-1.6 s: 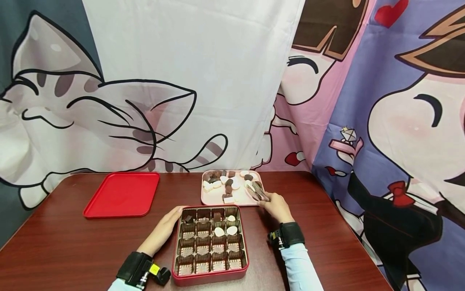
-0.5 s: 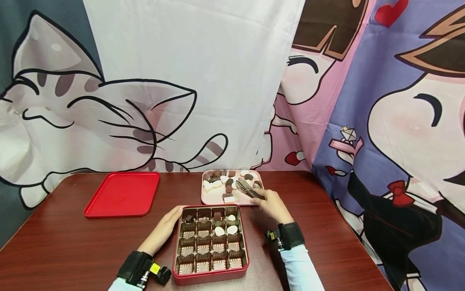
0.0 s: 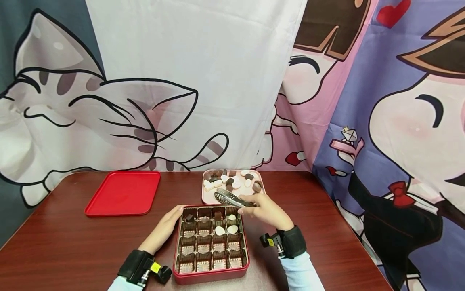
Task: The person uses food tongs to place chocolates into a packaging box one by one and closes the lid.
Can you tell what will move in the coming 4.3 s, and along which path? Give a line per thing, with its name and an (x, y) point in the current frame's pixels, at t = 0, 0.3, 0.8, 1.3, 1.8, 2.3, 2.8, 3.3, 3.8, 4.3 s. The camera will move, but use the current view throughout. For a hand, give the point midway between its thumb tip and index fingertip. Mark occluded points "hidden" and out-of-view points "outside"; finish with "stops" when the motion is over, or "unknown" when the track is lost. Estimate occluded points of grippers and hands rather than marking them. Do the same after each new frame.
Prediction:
metal food tongs: (234, 200) (225, 213) (218, 223) (217, 225) (222, 216) (236, 194) (238, 190) stops
white oval chocolate: (219, 195) (210, 209) (203, 225) (204, 232) stops
right hand: (232, 205) (224, 217) (217, 227) (216, 228) (221, 219) (229, 201) (235, 196) (234, 193) stops

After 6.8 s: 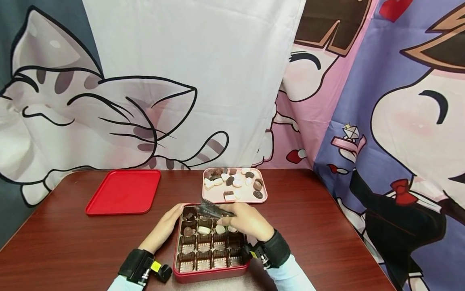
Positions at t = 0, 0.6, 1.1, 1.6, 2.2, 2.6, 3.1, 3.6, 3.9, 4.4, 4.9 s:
metal food tongs: (216, 211) (248, 191) (245, 195) (244, 195) (246, 193) (242, 190) (226, 200) (209, 221) (203, 236) (205, 240) (221, 219)
white oval chocolate: hidden hidden hidden (238, 194) (238, 191) (233, 184) (212, 194) (192, 220) (186, 239) (186, 246) (186, 246)
right hand: (212, 217) (243, 196) (242, 204) (241, 206) (243, 200) (240, 195) (222, 206) (211, 226) (206, 240) (205, 243) (218, 223)

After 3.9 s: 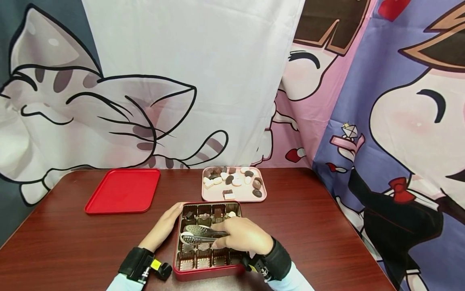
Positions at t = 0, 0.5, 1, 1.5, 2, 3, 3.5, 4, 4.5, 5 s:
metal food tongs: (203, 234) (204, 239) (220, 217) (249, 192) (265, 186) (261, 189) (258, 185) (250, 185) (239, 192) (229, 215)
brown oval chocolate: (256, 185) (256, 185) (256, 185) (256, 185) (256, 185) (256, 185) (250, 179) (241, 178) (224, 188) (210, 216)
right hand: (205, 238) (205, 241) (218, 222) (246, 199) (259, 193) (257, 194) (252, 191) (245, 189) (236, 203) (231, 218)

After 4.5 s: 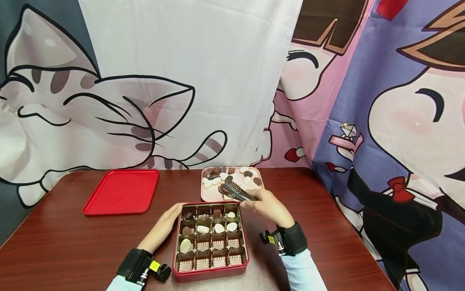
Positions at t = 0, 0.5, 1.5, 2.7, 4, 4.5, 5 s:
metal food tongs: (238, 192) (228, 215) (220, 232) (260, 182) (261, 187) (261, 186) (253, 182)
brown oval chocolate: (223, 188) (209, 217) (203, 245) stops
brown oval chocolate: (257, 181) (257, 181) (257, 181) (257, 181) (257, 181) (256, 180) (241, 174)
right hand: (235, 203) (230, 218) (221, 236) (255, 188) (256, 194) (256, 192) (247, 188)

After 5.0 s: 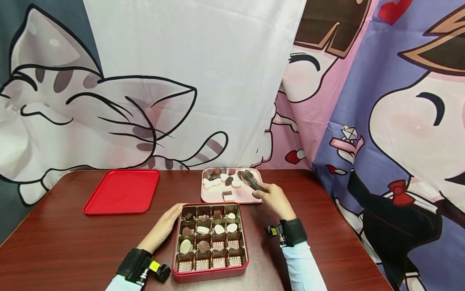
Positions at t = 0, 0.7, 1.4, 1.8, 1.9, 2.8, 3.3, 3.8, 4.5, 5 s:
metal food tongs: (254, 183) (240, 202) (238, 229) (238, 232) (238, 232) (246, 196) (257, 187) (250, 192) (244, 190) (245, 190)
brown oval chocolate: (242, 175) (221, 200) (219, 236) (219, 244) stops
right hand: (248, 189) (239, 209) (239, 233) (238, 238) (239, 238) (244, 202) (252, 192) (245, 201) (240, 198) (240, 198)

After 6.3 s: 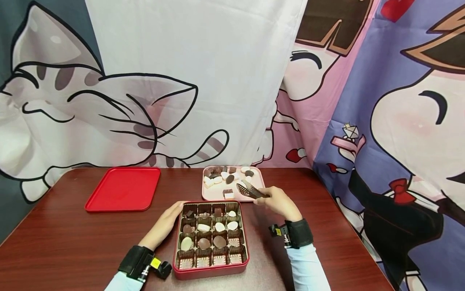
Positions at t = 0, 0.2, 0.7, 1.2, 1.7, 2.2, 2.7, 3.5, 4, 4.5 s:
metal food tongs: (252, 191) (253, 193) (252, 210) (248, 226) (248, 230) (252, 218) (262, 189) (265, 193) (265, 192) (263, 189)
white oval chocolate: (243, 184) (242, 187) (238, 207) (233, 226) (233, 239) stops
right hand: (249, 199) (250, 199) (252, 216) (251, 230) (251, 236) (251, 222) (259, 194) (261, 199) (260, 198) (257, 194)

